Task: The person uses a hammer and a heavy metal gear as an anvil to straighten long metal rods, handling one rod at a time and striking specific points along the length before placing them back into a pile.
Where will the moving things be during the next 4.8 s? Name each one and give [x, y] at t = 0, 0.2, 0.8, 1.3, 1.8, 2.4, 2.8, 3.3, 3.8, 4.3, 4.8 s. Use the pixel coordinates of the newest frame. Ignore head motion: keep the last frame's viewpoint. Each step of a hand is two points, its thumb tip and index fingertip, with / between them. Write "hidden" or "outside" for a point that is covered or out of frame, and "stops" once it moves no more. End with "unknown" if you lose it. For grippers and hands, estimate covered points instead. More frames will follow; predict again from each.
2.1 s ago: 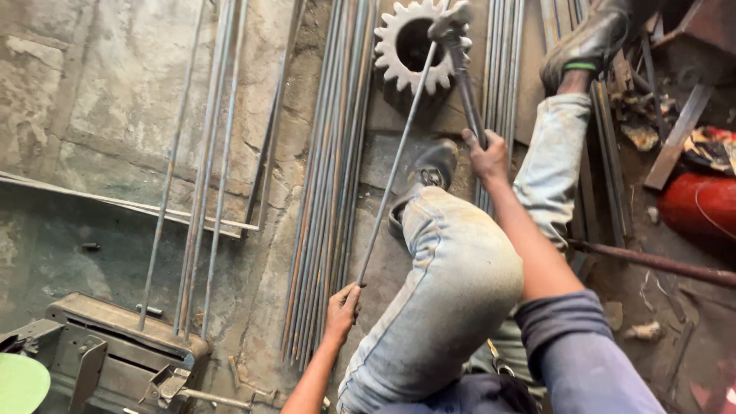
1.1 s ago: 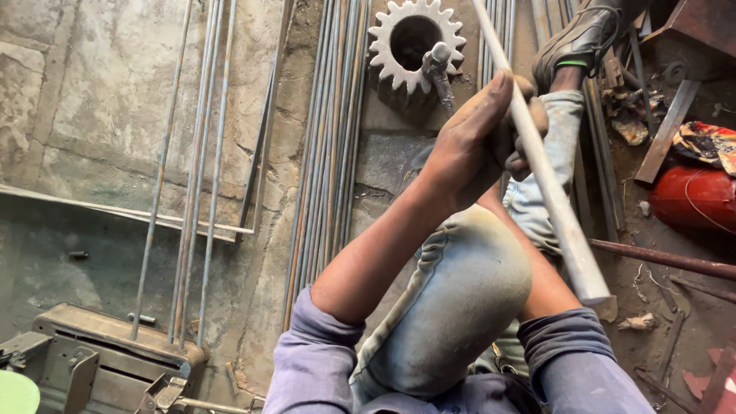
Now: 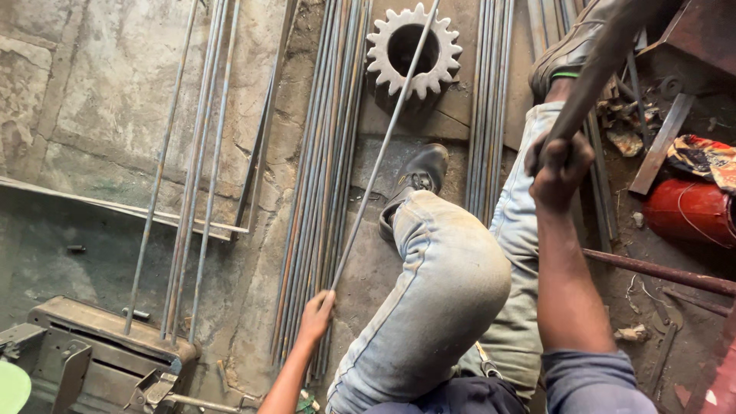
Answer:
metal-handled hammer: [598, 67] [546, 49] [471, 109] [460, 115] [457, 114] [457, 115] [459, 101] [512, 84] [466, 86] [461, 109] [464, 147]
long thin metal rod: [391, 129] [382, 150] [390, 139] [435, 82] [536, 48] [563, 44] [488, 73] [425, 50] [439, 34] [421, 12] [411, 37]
left hand: [332, 294]/[333, 306] [322, 317]/[324, 329] [334, 297]/[336, 308] [417, 181]/[428, 179] [557, 145]/[587, 164] [589, 113]/[608, 180] [465, 161]/[485, 182] [385, 171]/[394, 182] [404, 140]/[407, 147] [385, 169]/[384, 176] [355, 215]/[358, 222]
right hand: [560, 150]/[539, 152] [523, 98]/[506, 105] [470, 160]/[484, 166] [465, 170]/[478, 172] [470, 173]/[479, 173] [469, 169]/[477, 173] [461, 172]/[468, 178] [478, 157]/[485, 168] [467, 141]/[474, 136] [462, 172]/[472, 160] [458, 191]/[467, 177]

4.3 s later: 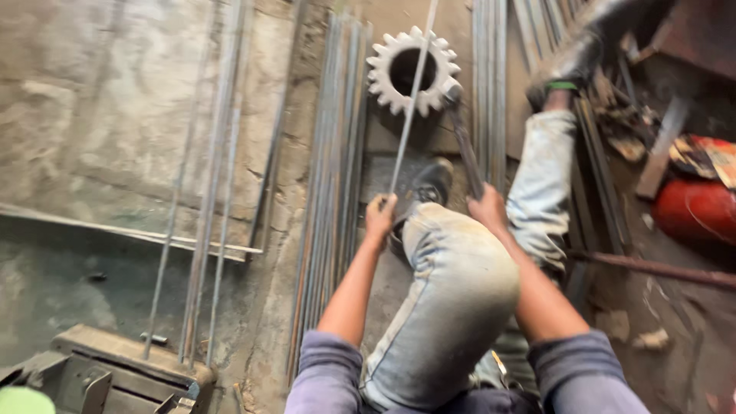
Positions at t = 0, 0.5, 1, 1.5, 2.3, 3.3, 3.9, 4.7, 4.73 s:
metal-handled hammer: [465, 140] [470, 174] [499, 178] [496, 172] [505, 182] [508, 187] stops
long thin metal rod: [423, 58] [414, 78] [495, 79] [511, 79] [497, 83] [500, 86] [507, 87] [514, 96] [514, 96]
left hand: [395, 197]/[395, 204] [367, 239]/[370, 246] [508, 145]/[518, 150] [532, 184]/[546, 165] [513, 182]/[522, 155] [514, 183]/[523, 161] [526, 184]/[531, 172] [534, 184]/[538, 169] [534, 182]/[538, 169]
right hand: [469, 198]/[479, 187] [466, 216]/[474, 203] [507, 199]/[513, 185] [514, 197]/[510, 196] [505, 202]/[519, 183] [506, 199]/[518, 183] stops

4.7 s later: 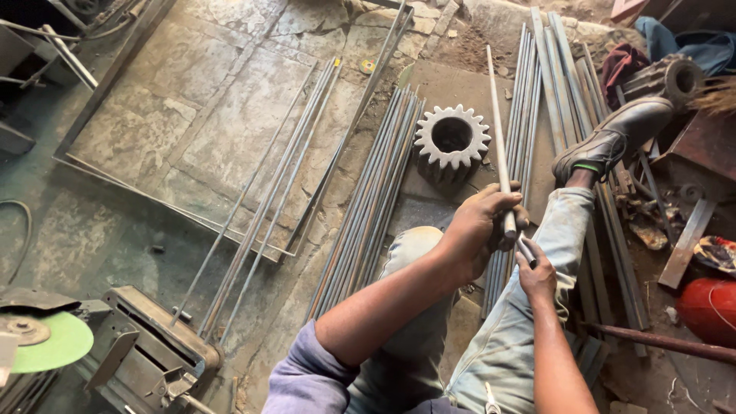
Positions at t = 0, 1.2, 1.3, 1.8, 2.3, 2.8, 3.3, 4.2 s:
metal-handled hammer: [521, 243] [498, 207] [497, 209] [500, 214] [508, 228] [509, 225] [508, 227] [513, 235]
long thin metal rod: [498, 129] [511, 113] [506, 110] [496, 120] [485, 116] [479, 116] [484, 117] [495, 117]
left hand: [513, 193]/[519, 188] [559, 187]/[563, 188] [550, 186]/[553, 182] [516, 196]/[521, 181] [492, 173]/[502, 169] [485, 172]/[498, 164] [492, 174]/[503, 166] [488, 180]/[512, 164]
right hand: [518, 252]/[526, 237] [521, 235]/[519, 230] [524, 228]/[520, 223] [513, 256]/[511, 245] [507, 248]/[520, 236] stops

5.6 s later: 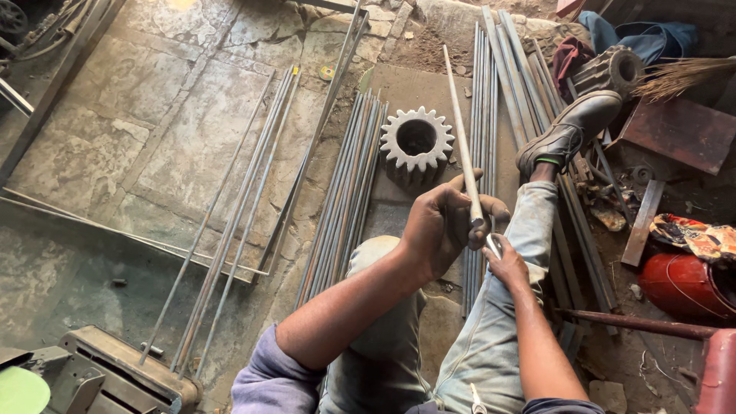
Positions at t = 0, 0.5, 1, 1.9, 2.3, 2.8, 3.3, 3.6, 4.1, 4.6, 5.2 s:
metal-handled hammer: [490, 239] [489, 244] [473, 209] [463, 207] [462, 231] [463, 226] [501, 160] [464, 157] [452, 199] [467, 219] [494, 224]
long thin metal rod: [460, 127] [457, 130] [465, 127] [444, 110] [405, 158] [406, 163] [391, 233] [382, 252] [380, 236] [412, 142] [406, 132]
left hand: [462, 199]/[482, 170] [460, 199]/[481, 176] [486, 197]/[516, 196] [468, 157]/[488, 190] [386, 244]/[393, 256] [354, 294]/[355, 298] [304, 394]/[303, 397] outside [312, 389]/[311, 394] [371, 255]/[366, 251] [365, 252]/[362, 248]
right hand: [483, 250]/[495, 235] [481, 252]/[495, 236] [490, 257]/[492, 243] [526, 236]/[511, 228] [470, 246]/[453, 261] [457, 264]/[456, 267] [496, 218]/[491, 221] [466, 184]/[468, 183] [460, 245]/[473, 240] [462, 267]/[470, 268] [514, 246]/[527, 226]

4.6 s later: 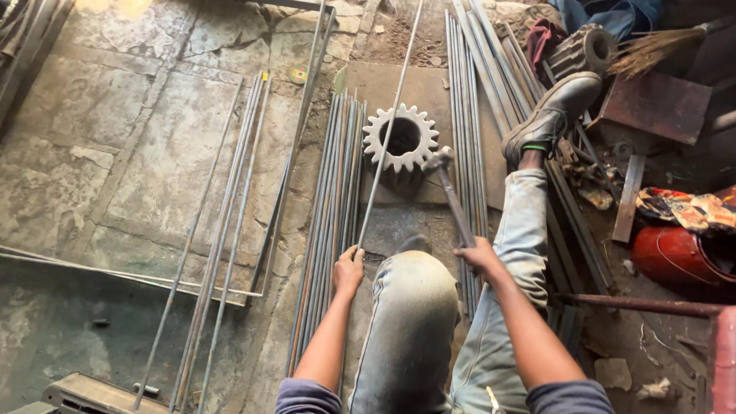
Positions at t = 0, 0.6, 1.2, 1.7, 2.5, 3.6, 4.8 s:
metal-handled hammer: [453, 201] [482, 205] [476, 203] [476, 203] [476, 203] [481, 203] [492, 222]
long thin metal rod: [390, 127] [383, 117] [381, 116] [381, 112] [381, 121] [384, 122] [435, 87]
left hand: [361, 249]/[354, 245] [355, 247]/[350, 243] [355, 246]/[350, 242] [356, 245]/[351, 241] [358, 246]/[352, 242] [370, 211]/[378, 225] [442, 99]/[474, 137]
right hand: [453, 250]/[460, 249] [503, 225]/[514, 203] [532, 177]/[557, 146] [506, 203]/[521, 181] [486, 167]/[500, 143] [491, 236]/[501, 220] [487, 237]/[502, 226]

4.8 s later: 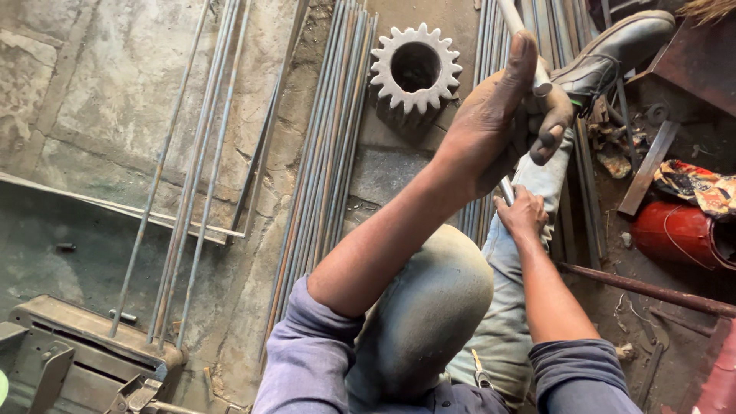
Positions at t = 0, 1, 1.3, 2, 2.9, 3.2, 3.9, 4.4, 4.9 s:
metal-handled hammer: [504, 184] [499, 68] [448, 66] [446, 159] [469, 176] [466, 173] [470, 173] [468, 180] [463, 184]
long thin metal rod: [512, 17] [374, 114] [375, 126] [372, 87] [319, 187] hidden hidden hidden hidden
long thin metal rod: [217, 155] [217, 155] [217, 155] [217, 155] [217, 155] [217, 155] [223, 134] [259, 145] [380, 85]
left hand: [521, 39]/[546, 101] [321, 252]/[322, 261] [315, 274]/[317, 283] [335, 240]/[330, 244] [293, 337]/[285, 337] [273, 318]/[266, 329] [225, 275]/[207, 277] [271, 277]/[272, 290] [336, 237]/[333, 241]
right hand: [494, 200]/[512, 189] [474, 138]/[493, 130] [460, 125]/[471, 116] [452, 210]/[464, 201] [458, 209]/[463, 211] [460, 205]/[462, 203] [458, 210]/[463, 209] [454, 213]/[461, 214] [449, 219]/[457, 218]

